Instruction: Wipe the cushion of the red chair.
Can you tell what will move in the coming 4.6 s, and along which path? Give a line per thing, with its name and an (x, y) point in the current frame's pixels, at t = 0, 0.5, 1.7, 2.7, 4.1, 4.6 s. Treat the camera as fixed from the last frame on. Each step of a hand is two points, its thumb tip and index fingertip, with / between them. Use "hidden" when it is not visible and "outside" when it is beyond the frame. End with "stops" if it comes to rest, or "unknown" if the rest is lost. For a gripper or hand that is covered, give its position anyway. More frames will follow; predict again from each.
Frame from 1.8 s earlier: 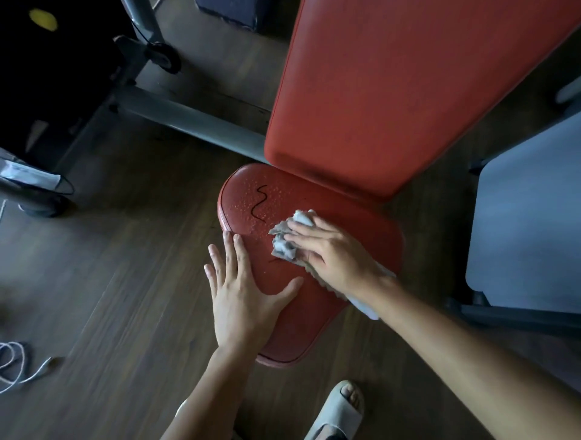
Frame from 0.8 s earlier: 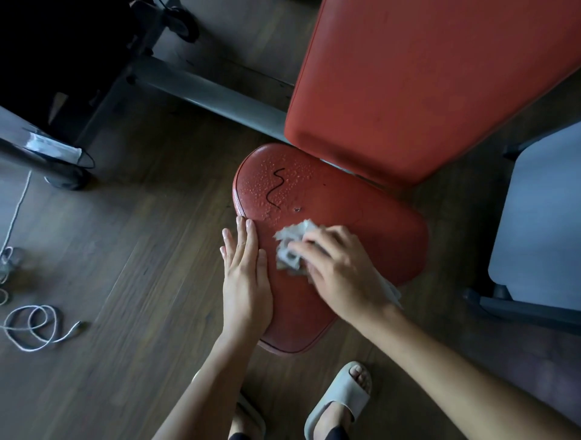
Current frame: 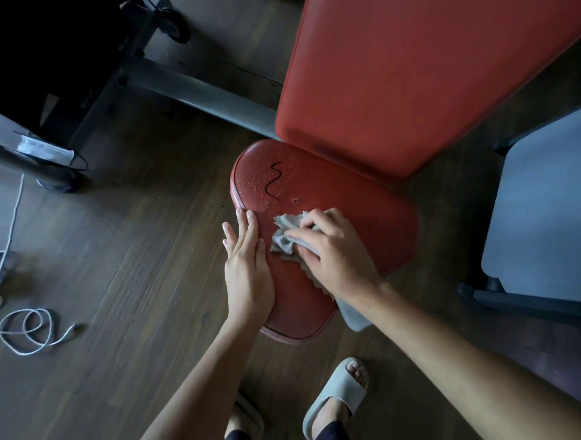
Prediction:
light grey cleaning cloth: (292, 238) (349, 255) (340, 258) (306, 207) (279, 201) (278, 200)
left hand: (255, 241)/(248, 210) (255, 241)/(250, 209) (255, 238)/(247, 205) (271, 239)/(250, 213) (251, 237)/(239, 207) (249, 237)/(239, 208)
right hand: (299, 238)/(289, 228) (336, 217)/(334, 200) (328, 216)/(324, 204) (291, 173)/(275, 159) (249, 160)/(234, 158) (264, 167)/(245, 161)

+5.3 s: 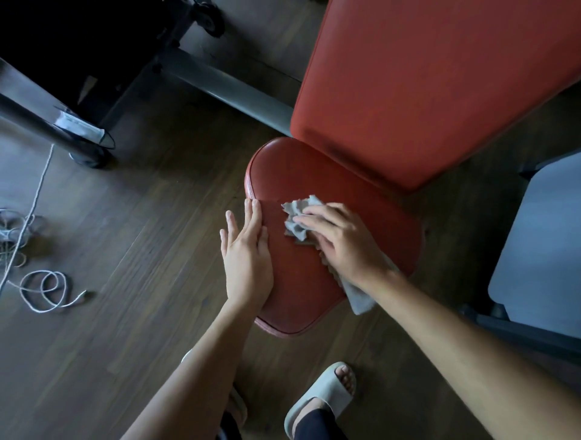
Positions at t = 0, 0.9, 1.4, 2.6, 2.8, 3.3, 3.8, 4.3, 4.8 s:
light grey cleaning cloth: (304, 227) (352, 251) (380, 237) (388, 235) (401, 246) (397, 248) (350, 211) (342, 204) (336, 202)
left hand: (258, 228)/(253, 197) (285, 218)/(268, 189) (305, 204)/(281, 175) (290, 211)/(270, 182) (291, 210)/(270, 180) (290, 210)/(270, 180) (278, 206)/(269, 180) (276, 205)/(263, 175) (276, 205)/(264, 175)
right hand: (315, 227)/(298, 217) (363, 253)/(347, 240) (378, 195)/(376, 178) (376, 191)/(367, 180) (397, 212)/(388, 195) (394, 204)/(382, 196) (332, 168)/(326, 156) (322, 161)/(318, 157) (318, 159)/(313, 154)

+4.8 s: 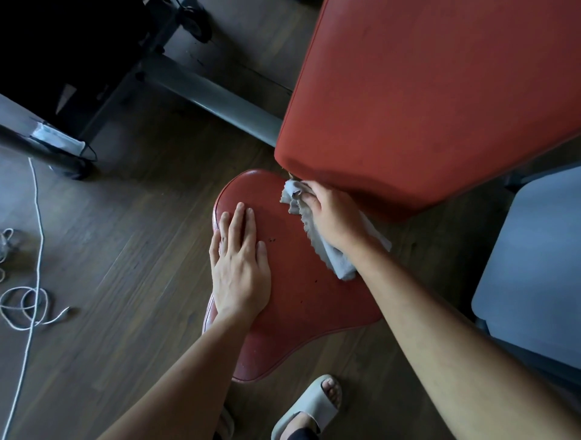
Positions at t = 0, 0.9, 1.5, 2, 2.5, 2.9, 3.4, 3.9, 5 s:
light grey cleaning cloth: (319, 236) (308, 227) (293, 216) (286, 214) (338, 240) (310, 303) (297, 317) (296, 351) (205, 353)
left hand: (257, 242)/(245, 211) (248, 236)/(237, 206) (247, 237)/(237, 206) (248, 236)/(238, 205) (251, 234)/(240, 204) (265, 248)/(252, 208) (274, 251)/(265, 207) (276, 253)/(279, 214) (275, 273)/(301, 259)
right hand: (301, 194)/(296, 186) (284, 181)/(278, 174) (270, 173)/(264, 171) (268, 172)/(261, 169) (338, 198)/(333, 179) (320, 269)/(325, 242) (308, 305)/(312, 286) (322, 350)/(326, 329) (240, 375)/(245, 378)

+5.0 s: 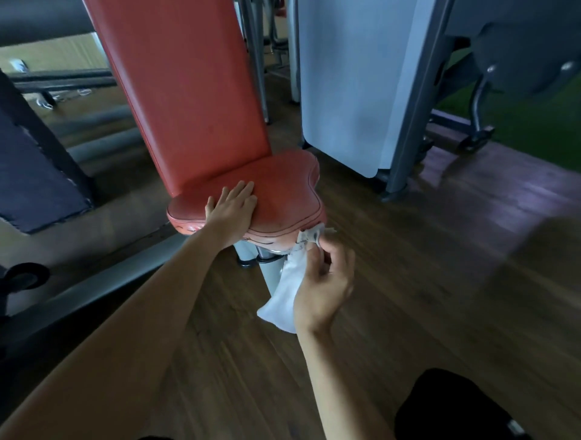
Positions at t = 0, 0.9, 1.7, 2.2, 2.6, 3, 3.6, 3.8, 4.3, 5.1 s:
light grey cleaning cloth: (289, 283) (296, 262) (286, 267) (275, 289) (277, 285) (275, 289) (316, 256) (298, 211) (295, 229) (300, 230)
left hand: (249, 199)/(252, 184) (251, 192)/(254, 177) (252, 194)/(253, 178) (252, 196)/(255, 179) (251, 192)/(255, 178) (251, 192)/(253, 178) (247, 198)/(247, 185) (229, 198)/(236, 192) (235, 196)/(240, 192) (302, 190)/(274, 187)
right hand: (317, 246)/(320, 239) (327, 229)/(324, 230) (313, 231)/(310, 232) (310, 233)/(307, 233) (312, 233)/(309, 234) (307, 238)/(303, 238) (301, 187)/(306, 192) (272, 145)/(277, 149) (280, 200)/(280, 170) (319, 161)/(308, 167)

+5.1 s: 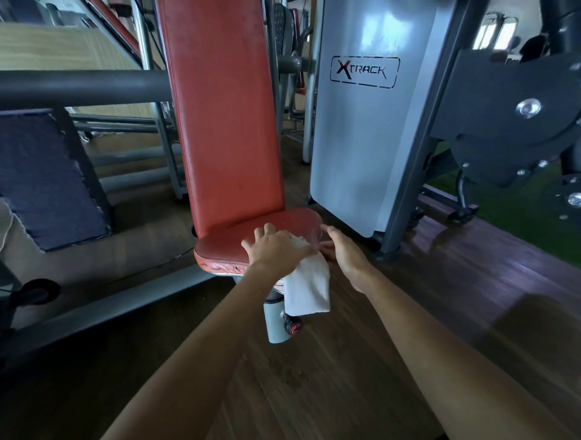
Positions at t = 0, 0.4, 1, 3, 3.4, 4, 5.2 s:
light grey cleaning cloth: (306, 277) (285, 276) (279, 319) hidden (304, 318) (301, 312) (296, 318)
left hand: (312, 245)/(289, 240) (270, 240)/(276, 237) (255, 281)/(254, 274) unknown
right hand: (327, 225)/(317, 228) (315, 240)/(308, 246) (297, 251)/(292, 240) (302, 253)/(297, 239) (305, 252)/(298, 242) (305, 250)/(298, 239) (282, 245)/(278, 235)

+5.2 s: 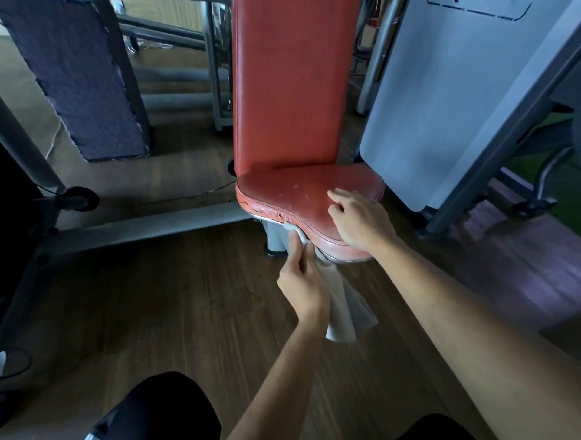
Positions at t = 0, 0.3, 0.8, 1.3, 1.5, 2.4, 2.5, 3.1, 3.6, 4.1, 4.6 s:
light grey cleaning cloth: (336, 290) (313, 260) (303, 257) (301, 256) (302, 245) (313, 258) (315, 257) (309, 252) (309, 257) (315, 257) (314, 255)
left hand: (304, 243)/(296, 230) (297, 234)/(289, 222) (287, 224)/(279, 216) (277, 222)/(266, 215) (277, 220)/(261, 204) (288, 227)/(279, 214) (292, 229)/(282, 215) (286, 221)/(283, 209) (289, 226)/(287, 214) (297, 231)/(295, 217) (297, 230)/(300, 218)

